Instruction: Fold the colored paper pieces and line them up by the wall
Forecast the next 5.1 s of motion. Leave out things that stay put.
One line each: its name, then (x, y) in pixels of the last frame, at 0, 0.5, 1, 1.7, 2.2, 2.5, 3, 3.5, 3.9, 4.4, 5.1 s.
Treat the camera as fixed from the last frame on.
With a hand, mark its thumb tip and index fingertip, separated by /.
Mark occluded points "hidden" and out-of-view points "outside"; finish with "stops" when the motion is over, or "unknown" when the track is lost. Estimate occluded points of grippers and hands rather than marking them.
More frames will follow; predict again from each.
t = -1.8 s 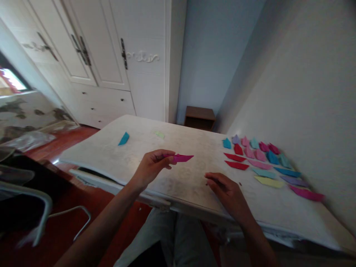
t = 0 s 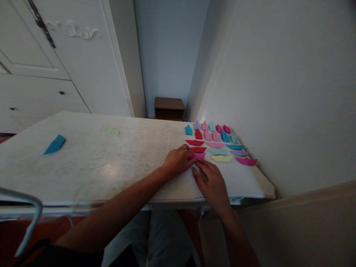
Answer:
light green folded paper boat: (113, 131) (113, 131) (113, 131) (109, 131) (111, 141) (104, 149) (107, 161) (188, 163) (242, 171) (240, 170) (239, 168)
left hand: (195, 160)/(195, 155) (194, 159)/(196, 152) (165, 164)/(168, 163) (88, 158)/(97, 159) (86, 157)/(94, 157) (88, 155)/(87, 148) (98, 162)/(98, 169) (176, 176)/(173, 167) (193, 177)/(193, 175) (191, 179)/(192, 177) (186, 178)/(187, 178)
right hand: (195, 171)/(193, 162) (195, 171)/(193, 163) (191, 168)/(192, 161) (112, 136)/(109, 130) (112, 140)/(108, 140) (108, 148)/(105, 147) (113, 161)/(117, 154) (197, 160)/(200, 153) (253, 168)/(254, 162) (243, 172)/(241, 166) (212, 169)/(209, 164)

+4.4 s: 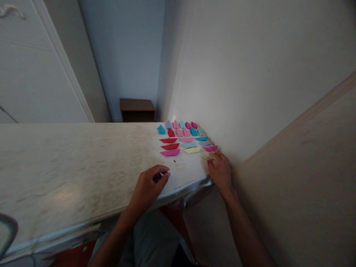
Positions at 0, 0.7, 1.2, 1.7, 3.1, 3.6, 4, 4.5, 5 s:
blue folded paper boat: outside outside outside outside (164, 167) (183, 161) stops
left hand: (169, 174)/(170, 172) (165, 174)/(166, 174) (60, 183)/(69, 180) outside (157, 170)/(155, 168) (176, 162)/(178, 162) (180, 164)/(181, 162) (176, 163)/(178, 163) (176, 166)/(177, 166)
right hand: (209, 158)/(207, 153) (186, 161)/(183, 157) (95, 178)/(97, 179) (54, 201)/(66, 196) (165, 166)/(168, 173) (189, 159)/(191, 153) (187, 165)/(183, 161) stops

